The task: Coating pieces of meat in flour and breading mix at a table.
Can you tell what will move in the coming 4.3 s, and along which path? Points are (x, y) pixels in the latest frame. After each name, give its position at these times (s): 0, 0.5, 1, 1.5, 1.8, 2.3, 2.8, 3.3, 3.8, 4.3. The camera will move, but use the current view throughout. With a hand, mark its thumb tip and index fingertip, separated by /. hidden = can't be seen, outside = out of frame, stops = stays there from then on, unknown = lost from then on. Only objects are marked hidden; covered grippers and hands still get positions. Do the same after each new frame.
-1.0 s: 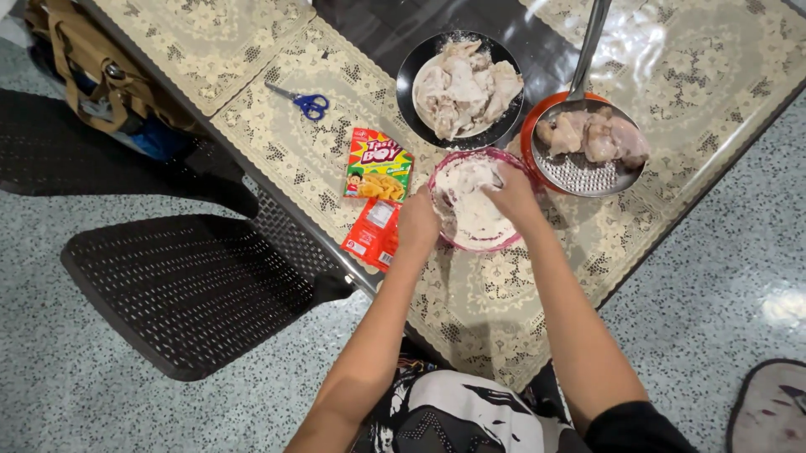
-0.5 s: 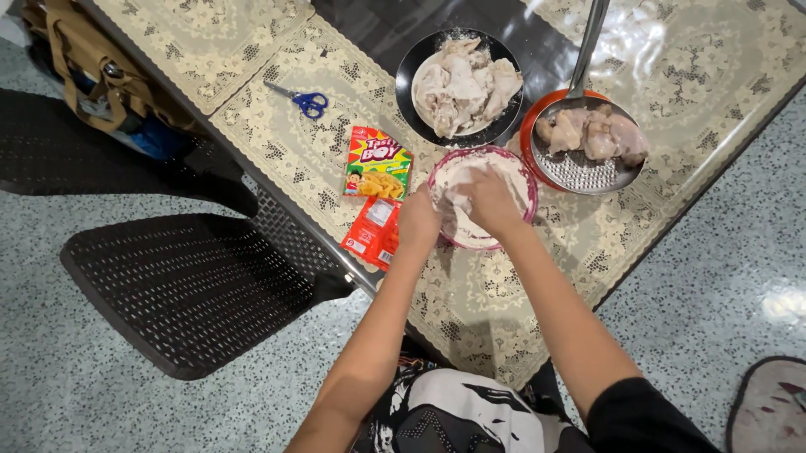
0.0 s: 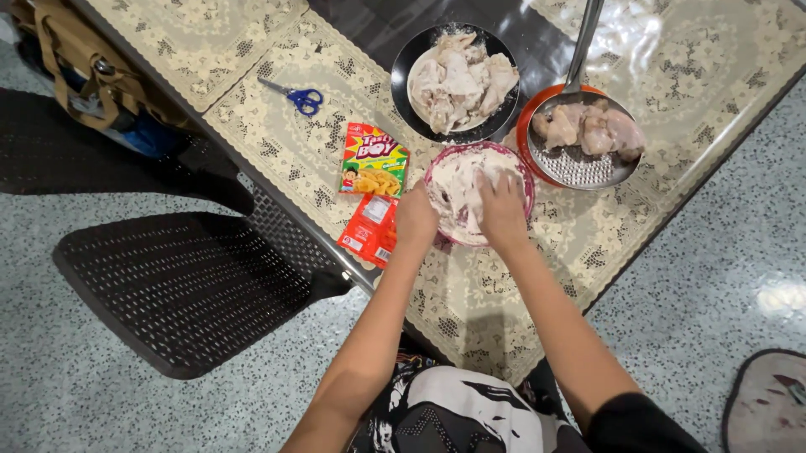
flour-coated chicken piece: (466, 193) (463, 187) (470, 183) (471, 187) (465, 182) (469, 184) (470, 175) (470, 184) (483, 175) (473, 87)
right hand: (482, 206)/(480, 171) (479, 193)/(479, 177) (489, 188)/(490, 159) (500, 182)/(513, 168) (476, 192)/(481, 162) (467, 192)/(467, 172) (472, 175)/(480, 153) (474, 188)/(477, 173) (487, 189)/(503, 162) (468, 104)/(495, 78)

